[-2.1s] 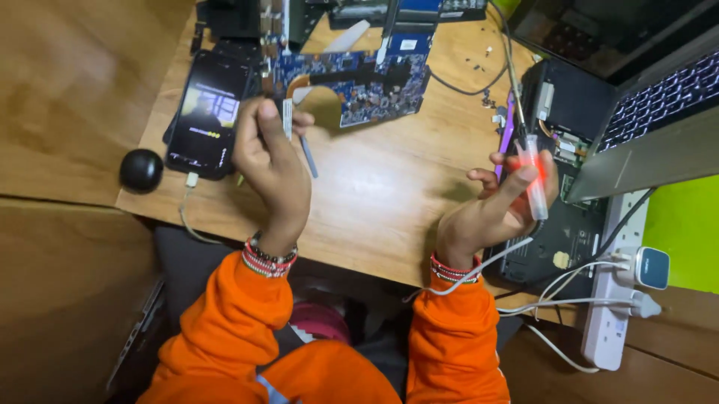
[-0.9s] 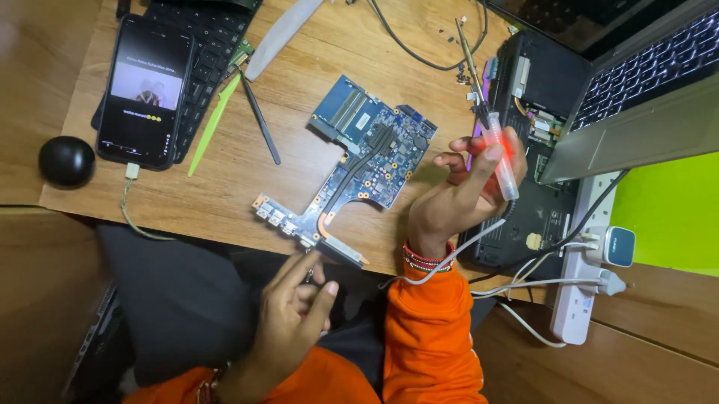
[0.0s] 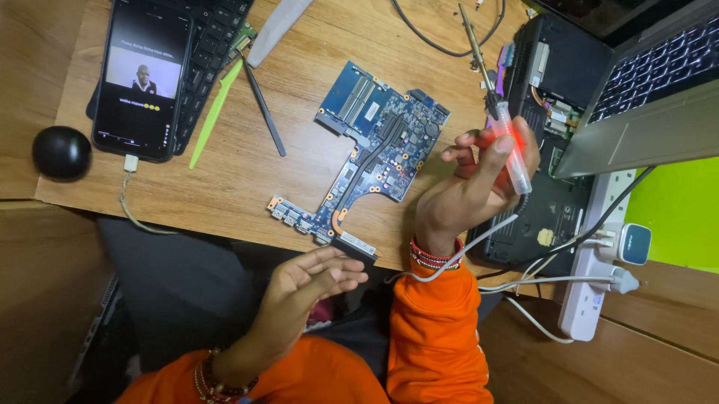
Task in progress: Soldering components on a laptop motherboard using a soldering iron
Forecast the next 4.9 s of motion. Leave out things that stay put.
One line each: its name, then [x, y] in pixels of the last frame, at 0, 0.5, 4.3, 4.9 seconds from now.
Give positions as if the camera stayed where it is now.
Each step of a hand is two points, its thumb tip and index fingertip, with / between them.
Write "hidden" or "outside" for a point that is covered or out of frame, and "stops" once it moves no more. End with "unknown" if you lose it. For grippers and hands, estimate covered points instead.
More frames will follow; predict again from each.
soldering iron with glowing translucent handle: [497, 107] [492, 107] [504, 105] [517, 111]
right hand: [510, 142]/[521, 122] [507, 142]/[515, 122] [512, 137]/[522, 125] [519, 127]/[528, 116]

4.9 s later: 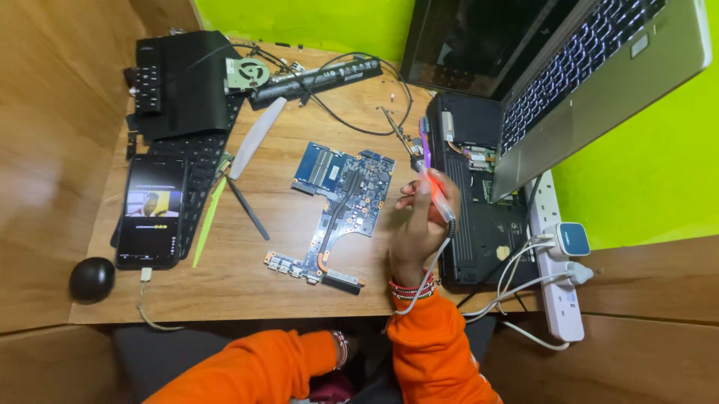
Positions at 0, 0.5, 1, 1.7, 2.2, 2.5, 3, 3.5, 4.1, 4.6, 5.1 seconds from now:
soldering iron with glowing translucent handle: [421, 168] [417, 160] [423, 159] [393, 157] [381, 157] [369, 159] [373, 159] [381, 161] [377, 161] [373, 164] [369, 163]
small piece of solder wire: hidden hidden hidden [335, 190] [350, 188] [342, 188] [336, 188] [329, 180] [338, 191] [343, 196] [333, 199]
right hand: [426, 180]/[431, 169] [426, 183]/[428, 169] [423, 191]/[431, 176] [374, 185]/[397, 177] [357, 189]/[385, 178] [344, 193]/[376, 180] [343, 193]/[374, 183] [351, 196]/[382, 183] [350, 196]/[376, 184] [348, 197]/[368, 187] [348, 197]/[363, 189]

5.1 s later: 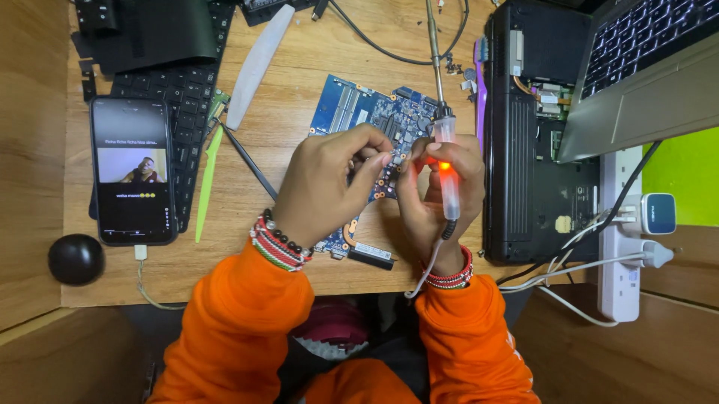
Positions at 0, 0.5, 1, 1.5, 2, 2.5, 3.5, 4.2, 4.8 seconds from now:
blue laptop motherboard: [379, 132] [379, 132] [379, 132] [379, 132] [379, 132] [374, 146] [353, 123] stops
soldering iron with glowing translucent handle: [443, 113] [454, 116] [489, 118] [486, 114] [468, 126] [468, 146] [462, 150] [445, 171] [443, 171]
small piece of solder wire: [392, 160] hidden hidden hidden hidden hidden hidden [353, 154] [348, 153]
left hand: [385, 155]/[391, 155] [336, 134]/[345, 128] [386, 192]/[385, 189] [375, 201]/[368, 200] [368, 170]/[365, 175] [364, 166]/[367, 166] [349, 154]/[351, 156] [342, 153]/[344, 155] [341, 153]/[340, 156]
right hand: [410, 156]/[433, 149] [422, 155]/[441, 146] [450, 151]/[485, 141] [449, 148]/[481, 138] [474, 158]/[488, 133] [488, 163]/[472, 147] [486, 160]/[476, 149] [473, 165]/[454, 166] [469, 163]/[451, 167]

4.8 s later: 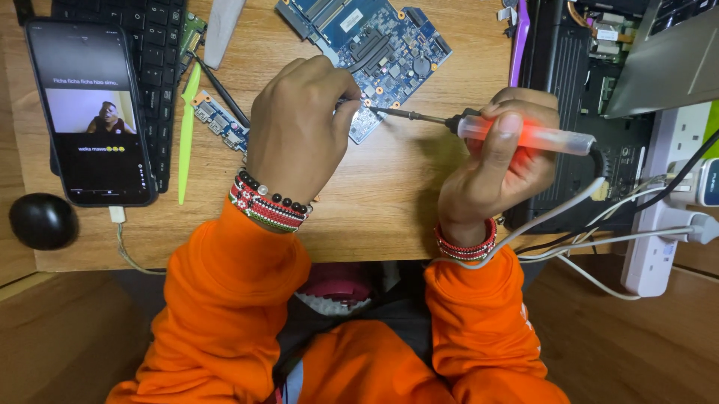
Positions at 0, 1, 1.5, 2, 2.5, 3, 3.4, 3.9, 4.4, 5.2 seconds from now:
soldering iron with glowing translucent handle: [476, 127] [472, 129] [470, 129] [469, 127] [470, 127] [466, 129] [462, 130] [460, 130] [459, 133] [455, 137]
right hand: [513, 118]/[486, 122] [508, 121]/[481, 122] [505, 121]/[485, 121] [505, 121]/[486, 120] [506, 122]/[486, 120] [504, 124]/[485, 120] [498, 125]/[482, 121] [496, 127]/[478, 125] [492, 131]/[474, 128] [484, 133]/[472, 128]

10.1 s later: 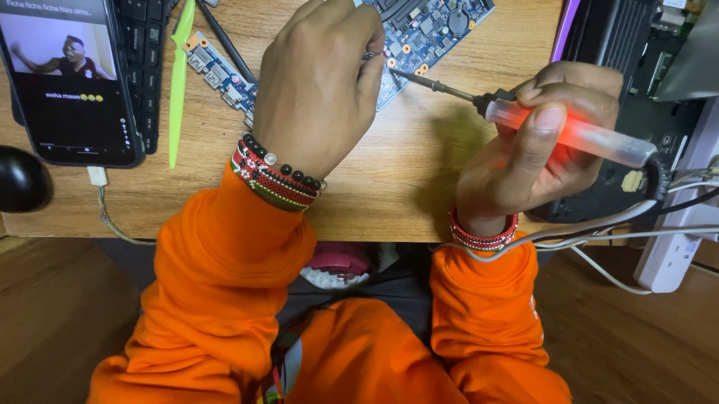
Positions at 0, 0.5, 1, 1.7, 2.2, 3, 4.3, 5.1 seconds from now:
soldering iron with glowing translucent handle: [508, 113] [513, 114] [511, 110] [509, 110] [516, 111] [528, 98] [516, 93] [514, 94]
right hand: [555, 109]/[530, 104] [565, 112]/[535, 108] [561, 107]/[537, 101] [557, 107]/[535, 101] [569, 107]/[543, 103] [579, 101]/[562, 92] [561, 94]/[546, 74] [559, 96]/[546, 77]

